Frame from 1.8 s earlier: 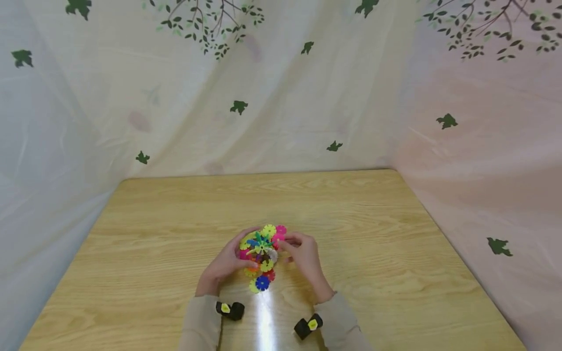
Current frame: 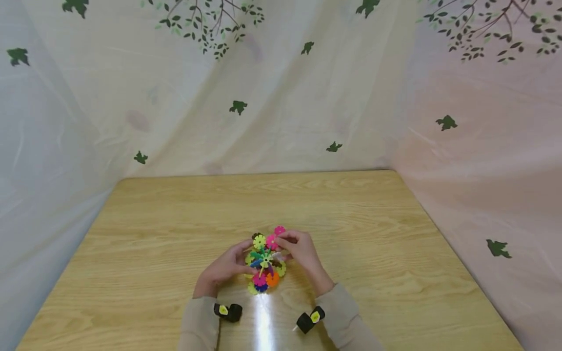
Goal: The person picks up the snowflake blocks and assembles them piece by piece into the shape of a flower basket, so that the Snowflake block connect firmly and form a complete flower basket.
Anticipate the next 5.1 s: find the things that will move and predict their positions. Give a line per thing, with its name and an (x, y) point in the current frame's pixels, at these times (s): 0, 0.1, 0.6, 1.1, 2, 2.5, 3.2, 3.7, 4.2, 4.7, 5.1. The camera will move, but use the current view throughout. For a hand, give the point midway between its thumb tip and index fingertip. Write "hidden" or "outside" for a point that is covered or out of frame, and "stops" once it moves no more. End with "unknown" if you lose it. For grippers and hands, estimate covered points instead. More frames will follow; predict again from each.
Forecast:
multicolored snowflake block basket: (264, 261) (264, 262) (260, 257) stops
pink snowflake block: (272, 242) (272, 242) (268, 237) (264, 235) (266, 237) (269, 242) (266, 240) (266, 240) (262, 233) (265, 234) (266, 237)
pink snowflake block: hidden hidden (297, 242) (293, 239) (277, 247) (277, 253) (274, 250) (274, 250) (271, 244) (273, 246) (273, 249)
left hand: (261, 254) (261, 255) (257, 251) (253, 247) (254, 250) (255, 253) (253, 250) (253, 250) (252, 244) stops
right hand: (277, 239) (277, 239) (299, 238) (295, 239) (278, 243) (277, 249) (275, 245) (275, 245) (272, 241) (275, 244) (277, 248)

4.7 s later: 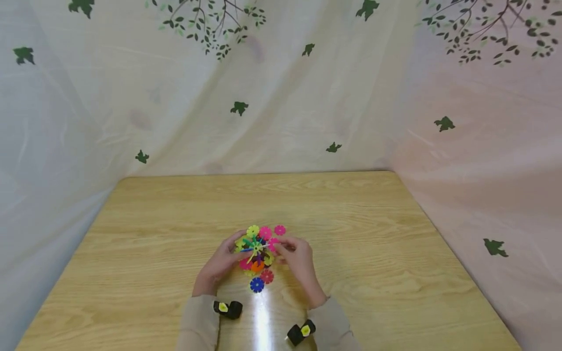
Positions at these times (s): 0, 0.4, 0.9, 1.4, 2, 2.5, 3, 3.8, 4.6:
pink snowflake block: (265, 233) (267, 236) (266, 236) (267, 237) (264, 226) (264, 223) (262, 225) (255, 230) (253, 230)
pink snowflake block: (273, 245) (274, 248) (273, 248) (272, 250) (272, 236) (274, 231) (273, 231) (267, 232) (265, 231)
right hand: (275, 242) (278, 246) (275, 247) (274, 249) (275, 232) (277, 226) (277, 226) (270, 225) (281, 234)

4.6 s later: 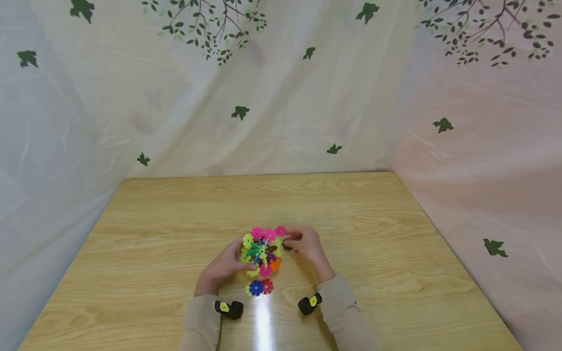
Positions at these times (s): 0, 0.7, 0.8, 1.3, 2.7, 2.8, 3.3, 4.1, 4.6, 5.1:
pink snowflake block: (257, 234) (257, 234) (257, 234) (257, 232) (259, 230) (259, 230) (261, 226) (254, 243) (248, 249) (246, 246)
pink snowflake block: (270, 235) (270, 235) (269, 235) (270, 233) (271, 233) (271, 232) (274, 226) (264, 236) (257, 238) (255, 238)
brown snowflake block: (287, 245) (286, 239) (284, 237) (280, 240) (278, 243) (278, 242) (281, 237) (276, 237) (269, 237) (267, 237)
right hand: (285, 237) (286, 240) (285, 236) (283, 237) (282, 244) (282, 243) (287, 233) (279, 232) (272, 232) (275, 229)

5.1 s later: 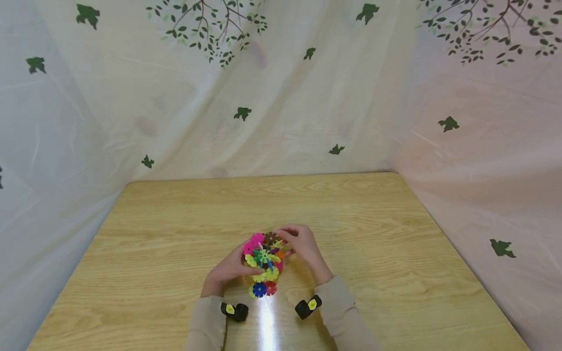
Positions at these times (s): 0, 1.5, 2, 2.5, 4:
multicolored snowflake block basket: (264, 257) (254, 252) (254, 254) (257, 256) (264, 262)
pink snowflake block: (249, 249) (238, 244) (240, 247) (244, 247) (250, 264)
pink snowflake block: (257, 240) (246, 236) (247, 237) (250, 239) (249, 252)
brown snowflake block: (270, 239) (259, 234) (261, 235) (264, 238) (260, 242)
left hand: (266, 254) (255, 248) (257, 249) (260, 251) (262, 255)
right hand: (278, 231) (280, 235) (275, 240) (277, 245) (275, 238)

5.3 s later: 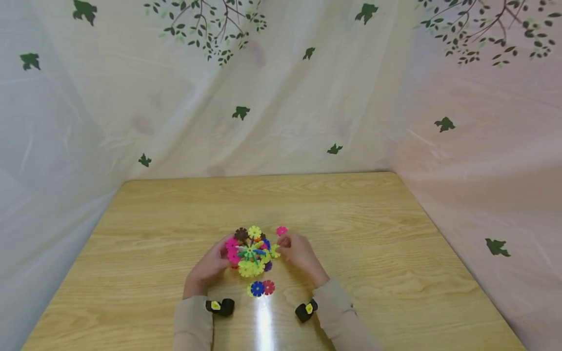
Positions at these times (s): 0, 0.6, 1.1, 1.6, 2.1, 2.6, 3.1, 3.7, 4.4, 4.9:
multicolored snowflake block basket: (249, 252) (251, 254) (252, 254) (253, 257) (257, 255) (259, 257) (258, 258) (255, 258) (252, 255) (251, 256)
pink snowflake block: (233, 254) (236, 257) (238, 255) (238, 257) (242, 256) (244, 262) (246, 267) (244, 266) (240, 263) (240, 262)
pink snowflake block: (232, 245) (236, 247) (238, 245) (239, 247) (243, 246) (241, 252) (241, 258) (238, 258) (235, 256) (234, 255)
brown snowflake block: (241, 234) (246, 236) (248, 236) (250, 238) (252, 236) (249, 241) (246, 245) (243, 246) (239, 244) (239, 243)
yellow snowflake block: (275, 252) (268, 242) (270, 244) (269, 248) (273, 246) (272, 244) (269, 241) (266, 241) (263, 238) (263, 238)
pink snowflake block: (282, 231) (282, 231) (282, 231) (282, 231) (282, 231) (282, 231) (282, 231) (282, 231) (282, 231) (278, 245)
left hand: (244, 248) (245, 249) (246, 249) (250, 250) (253, 251) (254, 252) (257, 256) (258, 255) (254, 252) (253, 251)
right hand: (277, 247) (272, 239) (273, 242) (272, 245) (277, 243) (275, 239) (271, 235) (280, 230) (282, 232) (282, 243)

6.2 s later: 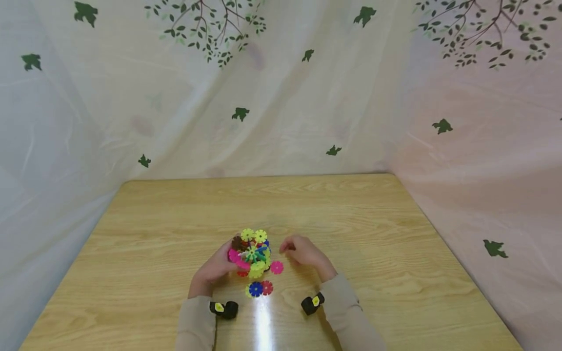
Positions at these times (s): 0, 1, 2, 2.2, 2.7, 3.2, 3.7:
pink snowflake block: (277, 267) (279, 258) (272, 247) (271, 249) (273, 253) stops
right hand: (284, 253) (282, 254) (274, 249) (274, 250) (275, 255) stops

